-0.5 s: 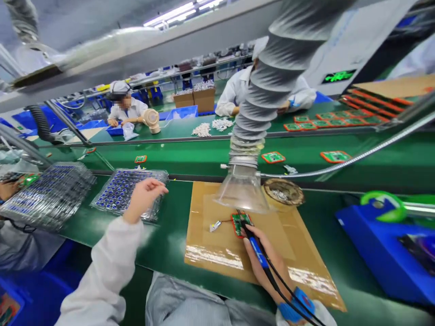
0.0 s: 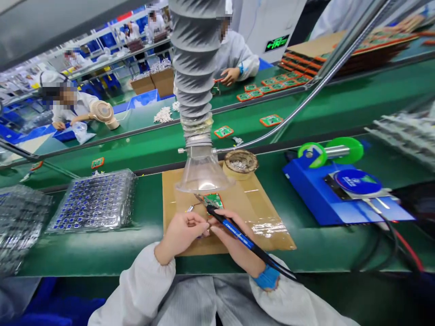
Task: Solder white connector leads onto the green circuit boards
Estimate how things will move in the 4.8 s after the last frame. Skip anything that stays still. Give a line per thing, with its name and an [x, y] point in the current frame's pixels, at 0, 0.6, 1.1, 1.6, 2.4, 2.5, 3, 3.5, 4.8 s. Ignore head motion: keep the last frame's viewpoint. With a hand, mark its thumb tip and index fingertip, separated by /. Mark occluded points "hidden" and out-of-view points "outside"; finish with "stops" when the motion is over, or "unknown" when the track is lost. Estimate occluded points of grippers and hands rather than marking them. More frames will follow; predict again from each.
blue soldering iron: [237, 233] [229, 220] [259, 226] [262, 235] [261, 235] [261, 235] [261, 236] [273, 236] [274, 224]
green circuit board with orange rim: [213, 202] [213, 203] [216, 207] [216, 208] [216, 207] [216, 207] [216, 207] [216, 207] [144, 159]
left hand: [213, 224]/[206, 228] [202, 205]/[202, 212] [202, 207]/[204, 212] [200, 208]/[203, 213] [200, 206]/[202, 210] [200, 206]/[202, 209] [200, 206]/[203, 209] [200, 208]/[202, 211] [161, 155]/[158, 154]
right hand: [214, 225]/[215, 214] [216, 212]/[216, 200] [237, 213]/[235, 204] [239, 224]/[236, 221] [239, 224]/[236, 220] [239, 224]/[236, 220] [239, 225]/[236, 222] [248, 223]/[244, 220] [266, 219]/[260, 217]

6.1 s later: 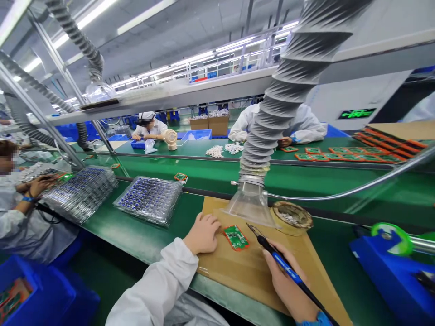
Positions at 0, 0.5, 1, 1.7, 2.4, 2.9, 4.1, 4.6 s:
blue soldering iron: [284, 264] [262, 263] [260, 257] [262, 263] [266, 263] [290, 279] [295, 284] [290, 282]
green circuit board with orange rim: [236, 237] [240, 248] [240, 245] [239, 242] [242, 235] [242, 241] stops
small blue component with leads: hidden hidden hidden [224, 253] [223, 242] [223, 235] stops
left hand: [218, 239]/[224, 230] [155, 202]/[159, 201] [148, 193]/[150, 195] [238, 252]/[230, 250] [241, 254]/[235, 256] [230, 239]/[229, 244] stops
right hand: [263, 251]/[265, 241] [248, 253]/[245, 241] [250, 250]/[248, 239] [248, 250]/[247, 240] [243, 246]/[245, 242] [264, 256]/[265, 252] [272, 266]/[270, 266] [263, 261]/[262, 260]

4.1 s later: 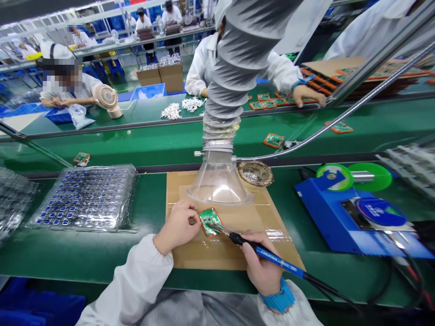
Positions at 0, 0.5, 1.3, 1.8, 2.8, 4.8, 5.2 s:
blue soldering iron: [266, 254] [263, 254] [261, 255] [260, 256] [269, 259] [301, 232] [307, 236]
green circuit board with orange rim: [211, 221] [211, 221] [211, 222] [211, 221] [211, 222] [133, 143] [133, 143]
green circuit board with orange rim: [274, 140] [274, 140] [274, 140] [274, 140] [274, 140] hidden [174, 178]
left hand: [199, 221]/[198, 228] [197, 222]/[197, 228] [196, 221]/[196, 228] [196, 221]/[196, 228] [196, 221]/[196, 228] [196, 157]/[195, 157] [166, 184]/[171, 189]
right hand: [244, 241]/[242, 240] [235, 238]/[234, 237] [233, 239]/[233, 239] [232, 239]/[233, 239] [238, 240]/[237, 240] [281, 218]/[282, 211] [282, 217]/[283, 210]

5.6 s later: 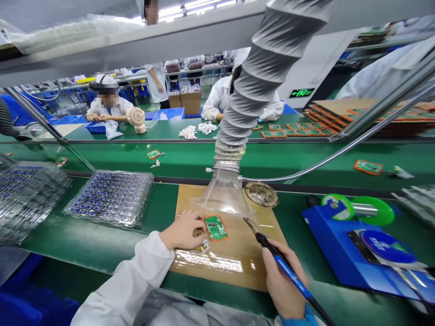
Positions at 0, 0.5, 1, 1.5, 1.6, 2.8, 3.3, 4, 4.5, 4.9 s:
blue soldering iron: [285, 267] [236, 257] [231, 253] [232, 258] [235, 260] [254, 261] [283, 272] [287, 276] [278, 275] [273, 276]
green circuit board with orange rim: [215, 227] [212, 236] [212, 239] [216, 232] [219, 234] [227, 232] [231, 228] stops
small blue component with leads: hidden hidden hidden hidden [179, 243] [209, 226] [212, 226] hidden hidden hidden
left hand: [204, 237]/[203, 236] [177, 243]/[185, 248] [109, 195]/[112, 194] [163, 220]/[163, 220] [182, 231]/[182, 232] [211, 231]/[213, 236] [211, 229]/[213, 237] [215, 227]/[215, 230] stops
right hand: [262, 247]/[265, 241] [223, 242]/[224, 230] [220, 242]/[219, 231] [223, 246]/[224, 231] [224, 247]/[226, 232] [235, 241]/[238, 231] [257, 252]/[255, 248] [259, 255]/[257, 253] [250, 254]/[250, 251] [248, 254]/[247, 251]

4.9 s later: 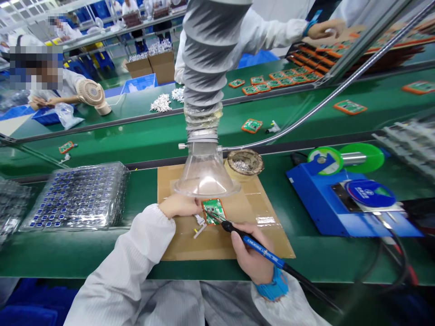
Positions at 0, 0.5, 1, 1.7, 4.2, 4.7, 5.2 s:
blue soldering iron: [259, 249] [259, 251] [258, 252] [268, 254] hidden [270, 223] [263, 225]
green circuit board with orange rim: [213, 211] [214, 211] [215, 211] [214, 211] [107, 135] stops
green circuit board with orange rim: [252, 126] [252, 126] [252, 126] [252, 126] [252, 126] [252, 126] [169, 137]
left hand: [199, 209]/[202, 211] [200, 211]/[201, 211] [198, 209]/[200, 212] [198, 210]/[199, 212] [67, 206]/[66, 208] [157, 167]/[162, 163] [179, 152]/[179, 150]

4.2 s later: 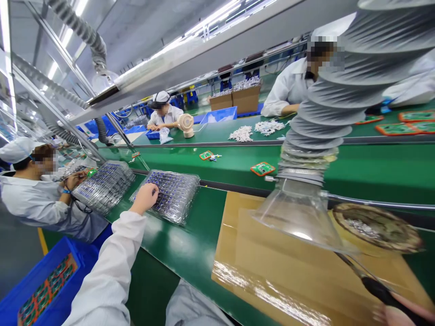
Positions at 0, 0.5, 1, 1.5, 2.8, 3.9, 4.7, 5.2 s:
blue soldering iron: hidden outside outside outside [324, 322] outside outside outside
green circuit board with orange rim: [262, 168] [262, 168] [253, 166] [268, 239] [280, 258] [282, 258] stops
left hand: [159, 191]/[158, 192] [235, 188]/[240, 185] [260, 181]/[259, 178] [245, 249]/[245, 250] [275, 286]/[264, 294] [261, 252]/[259, 259] stops

